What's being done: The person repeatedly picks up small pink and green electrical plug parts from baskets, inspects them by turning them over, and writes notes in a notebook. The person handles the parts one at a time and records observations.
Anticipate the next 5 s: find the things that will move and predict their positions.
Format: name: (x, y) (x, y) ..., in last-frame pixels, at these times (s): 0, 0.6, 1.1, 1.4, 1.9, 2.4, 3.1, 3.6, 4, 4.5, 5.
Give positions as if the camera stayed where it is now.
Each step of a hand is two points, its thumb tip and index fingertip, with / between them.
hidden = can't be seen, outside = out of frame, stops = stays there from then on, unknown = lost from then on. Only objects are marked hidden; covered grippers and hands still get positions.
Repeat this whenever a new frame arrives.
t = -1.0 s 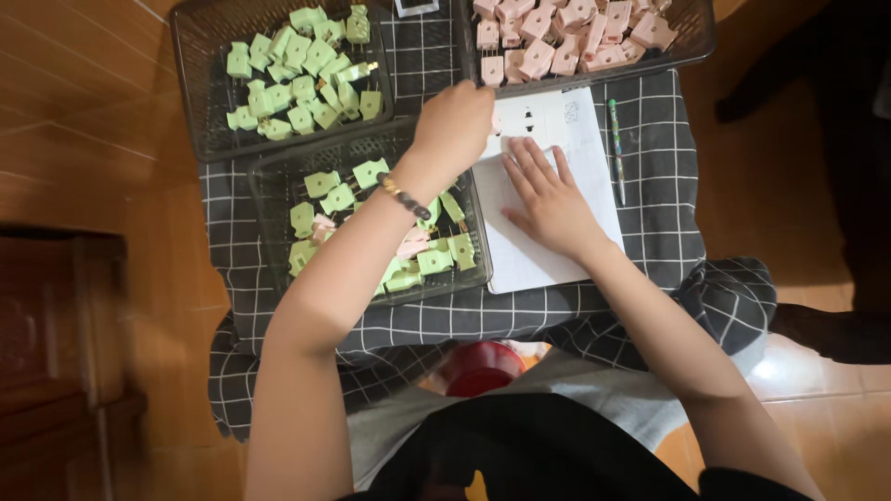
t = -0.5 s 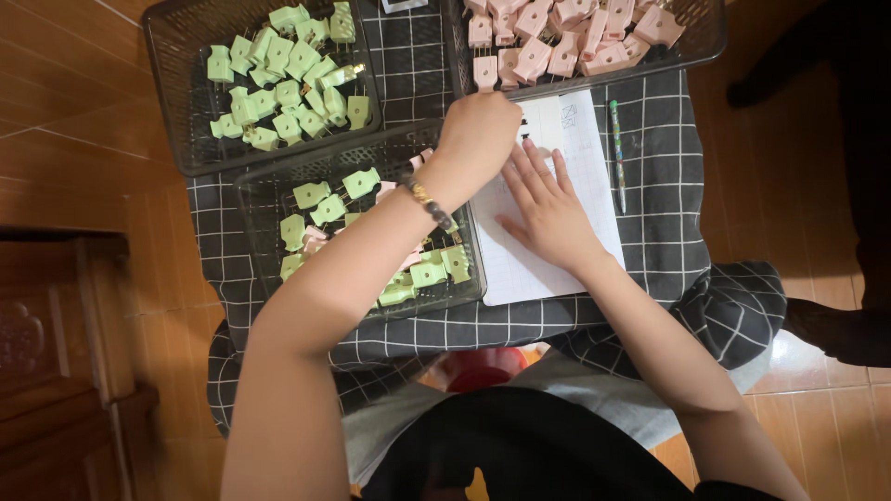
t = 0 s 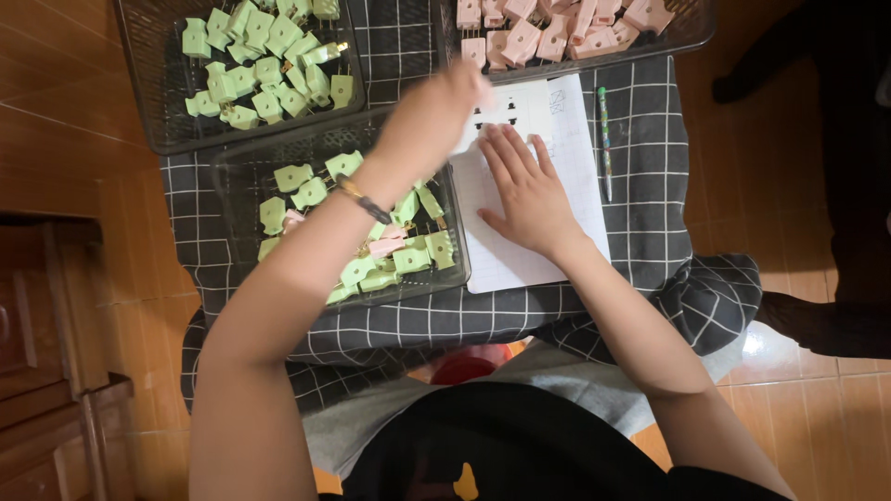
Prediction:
pink plug: (480, 92) (486, 85) (498, 98) (505, 105) (515, 115) (525, 48) hidden hidden hidden hidden hidden
green patterned pen: (606, 142) (606, 142) (606, 142) (606, 142) (606, 142) (606, 142) (658, 138) (615, 167) (600, 164) (588, 170) (648, 125)
left hand: (474, 95)/(470, 76) (500, 101)/(494, 95) (507, 96)/(512, 92) (507, 114)/(511, 99) (511, 113)/(511, 78) (554, 69)/(534, 23) (540, 319)/(580, 301) stops
right hand: (478, 209)/(483, 139) (499, 213)/(512, 143) (509, 209)/(527, 141) (512, 183)/(533, 125) (519, 178)/(530, 134) (589, 153)/(591, 134) (628, 165)/(630, 171) (578, 139)/(571, 148) (555, 133)/(565, 150) (552, 139)/(561, 156) (607, 121)/(618, 167)

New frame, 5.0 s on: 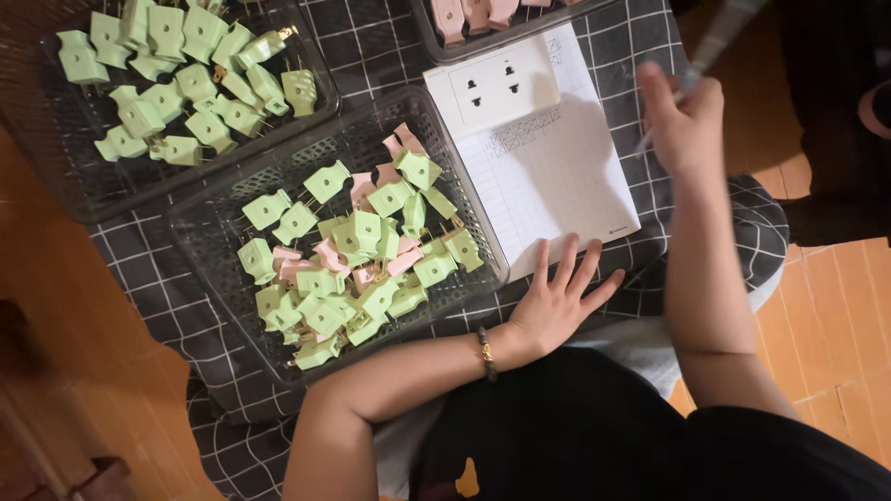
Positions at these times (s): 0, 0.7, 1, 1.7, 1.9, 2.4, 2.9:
green patterned pen: (692, 75) (618, 100) (624, 111) (624, 111) (624, 111) hidden hidden
pink plug: (362, 188) (362, 188) (366, 187) (375, 184) (377, 184) (473, 167) (604, 277)
left hand: (585, 299)/(621, 272) (588, 330)/(619, 278) (354, 186)/(358, 191) (384, 206)/(364, 166) (377, 203)/(365, 200) (472, 211)/(469, 167) (548, 281)/(581, 267)
right hand: (635, 77)/(652, 126) (614, 144)/(634, 130) (613, 153)/(630, 140) (619, 156)/(632, 140) (614, 158)/(627, 142) (622, 200)/(645, 128) (629, 329)/(654, 280)

